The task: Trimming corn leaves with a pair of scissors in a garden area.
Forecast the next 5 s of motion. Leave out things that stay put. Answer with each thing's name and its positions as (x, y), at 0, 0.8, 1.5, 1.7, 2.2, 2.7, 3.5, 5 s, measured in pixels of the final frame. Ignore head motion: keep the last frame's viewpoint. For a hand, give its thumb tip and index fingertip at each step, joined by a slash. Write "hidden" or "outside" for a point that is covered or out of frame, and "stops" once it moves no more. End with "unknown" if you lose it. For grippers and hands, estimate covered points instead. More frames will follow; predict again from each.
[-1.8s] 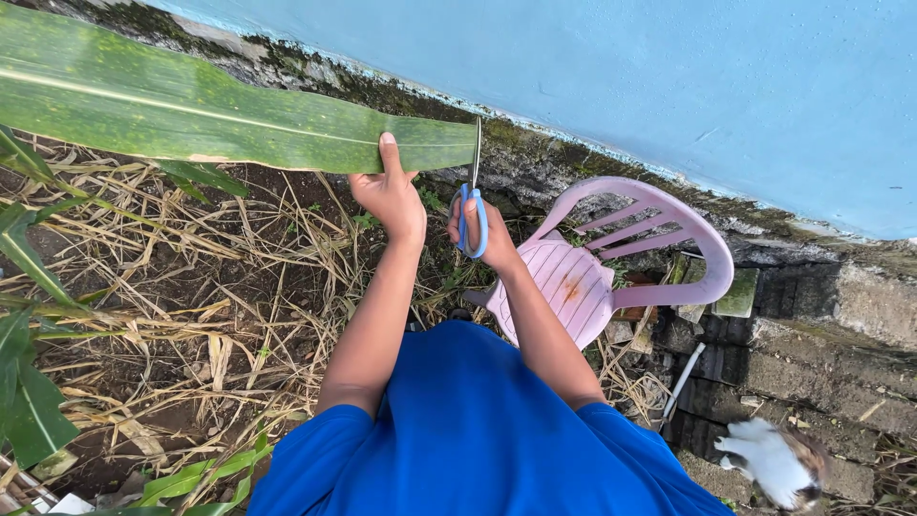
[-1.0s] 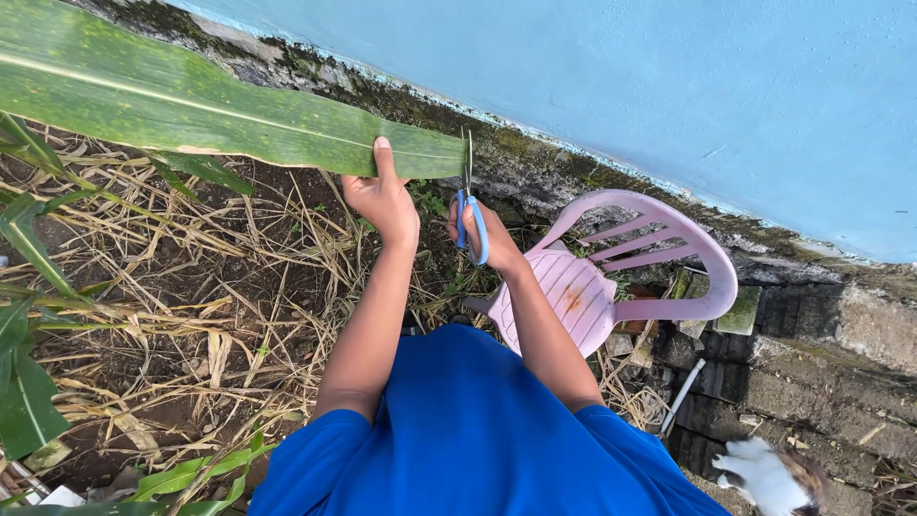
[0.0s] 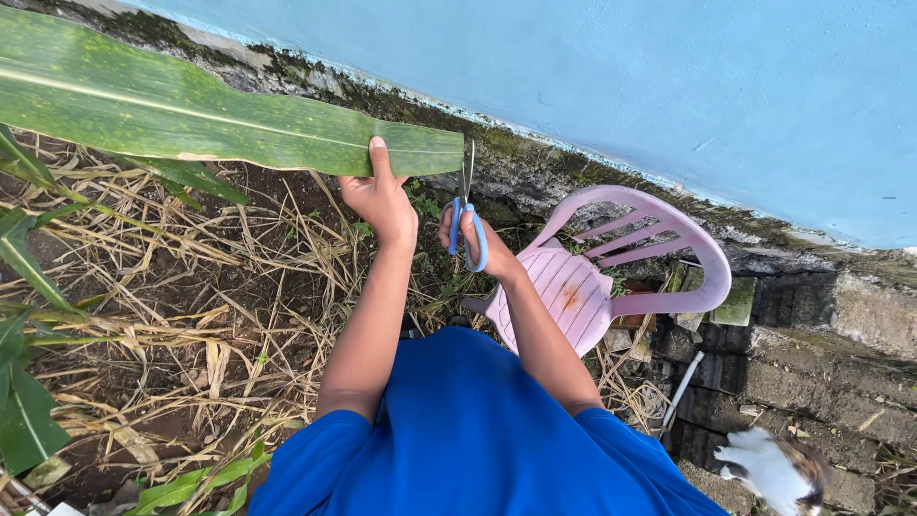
long green corn leaf: (222, 118) (234, 121) (219, 123) (217, 123) (218, 125) (224, 122) (242, 123) (235, 118)
left hand: (374, 144)/(367, 143) (388, 144)/(380, 144) (373, 149)/(366, 146) (375, 149)/(369, 148) (374, 150)/(367, 147) (379, 144)/(371, 143) (400, 146)/(393, 143) (392, 147)/(383, 142)

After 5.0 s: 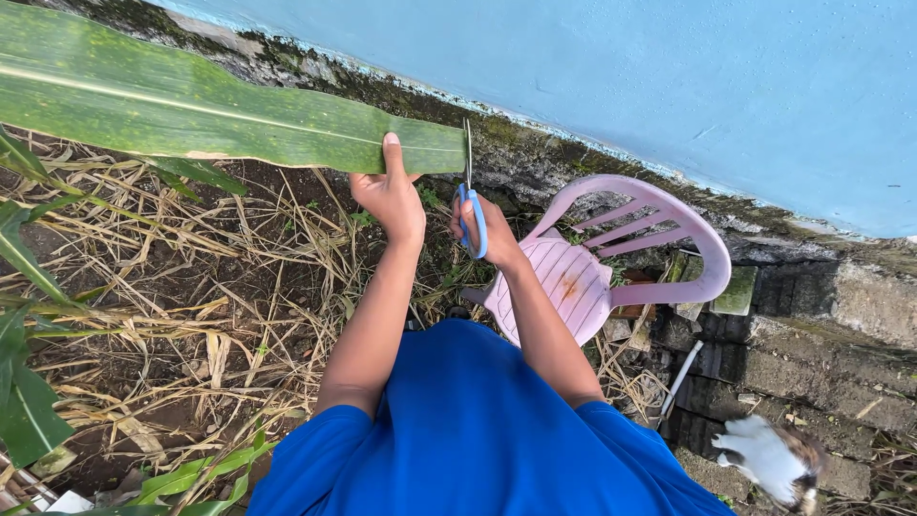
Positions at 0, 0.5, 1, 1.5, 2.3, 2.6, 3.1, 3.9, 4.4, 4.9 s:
long green corn leaf: (229, 115) (232, 116) (245, 121) (249, 129) (237, 126) (235, 125) (238, 123) (247, 125) (238, 123) (228, 116)
left hand: (389, 141)/(380, 136) (393, 138)/(386, 138) (405, 134)/(398, 134) (408, 135)/(405, 134) (395, 141)/(383, 135) (392, 140)/(378, 135) (393, 140)/(381, 136) (405, 136)/(398, 133) (396, 137)/(390, 135) (387, 143)/(374, 139)

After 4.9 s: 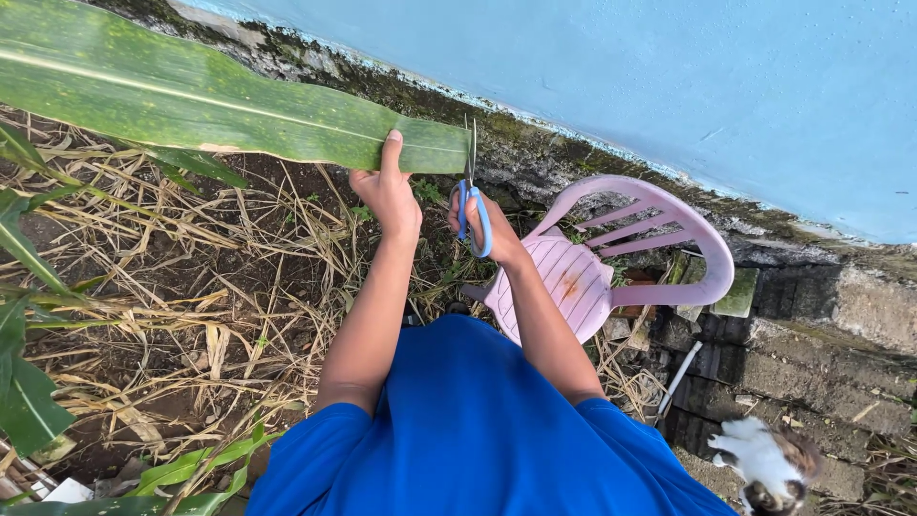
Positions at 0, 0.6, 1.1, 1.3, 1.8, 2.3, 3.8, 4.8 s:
long green corn leaf: (229, 106) (233, 104) (244, 106) (247, 108) (254, 116) (246, 114) (250, 104) (255, 119)
left hand: (391, 136)/(378, 132) (394, 136)/(381, 131) (403, 126)/(394, 125) (408, 124)/(404, 123) (419, 128)/(414, 126) (407, 129)/(398, 126) (411, 121)/(409, 124) (419, 125)/(420, 127)

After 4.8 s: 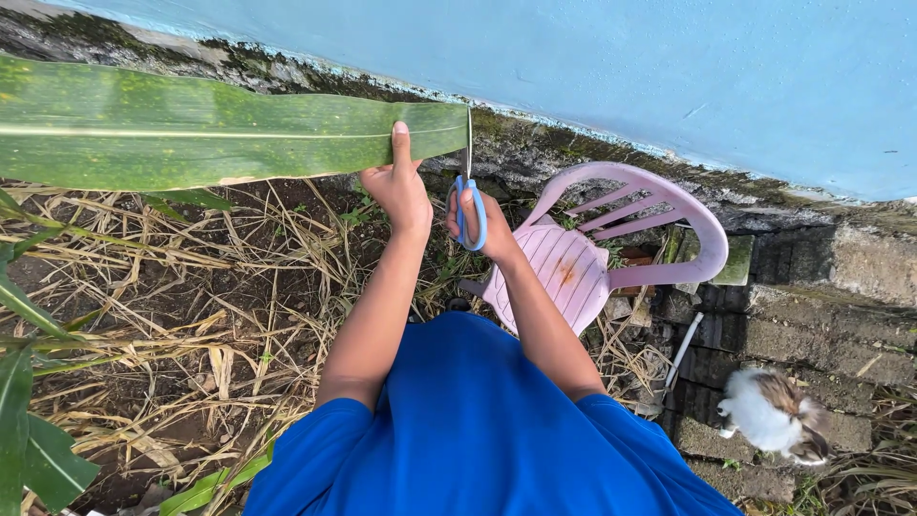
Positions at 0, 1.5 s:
long green corn leaf: (232, 135) (207, 123)
left hand: (398, 129)/(400, 131) (375, 136)/(368, 133)

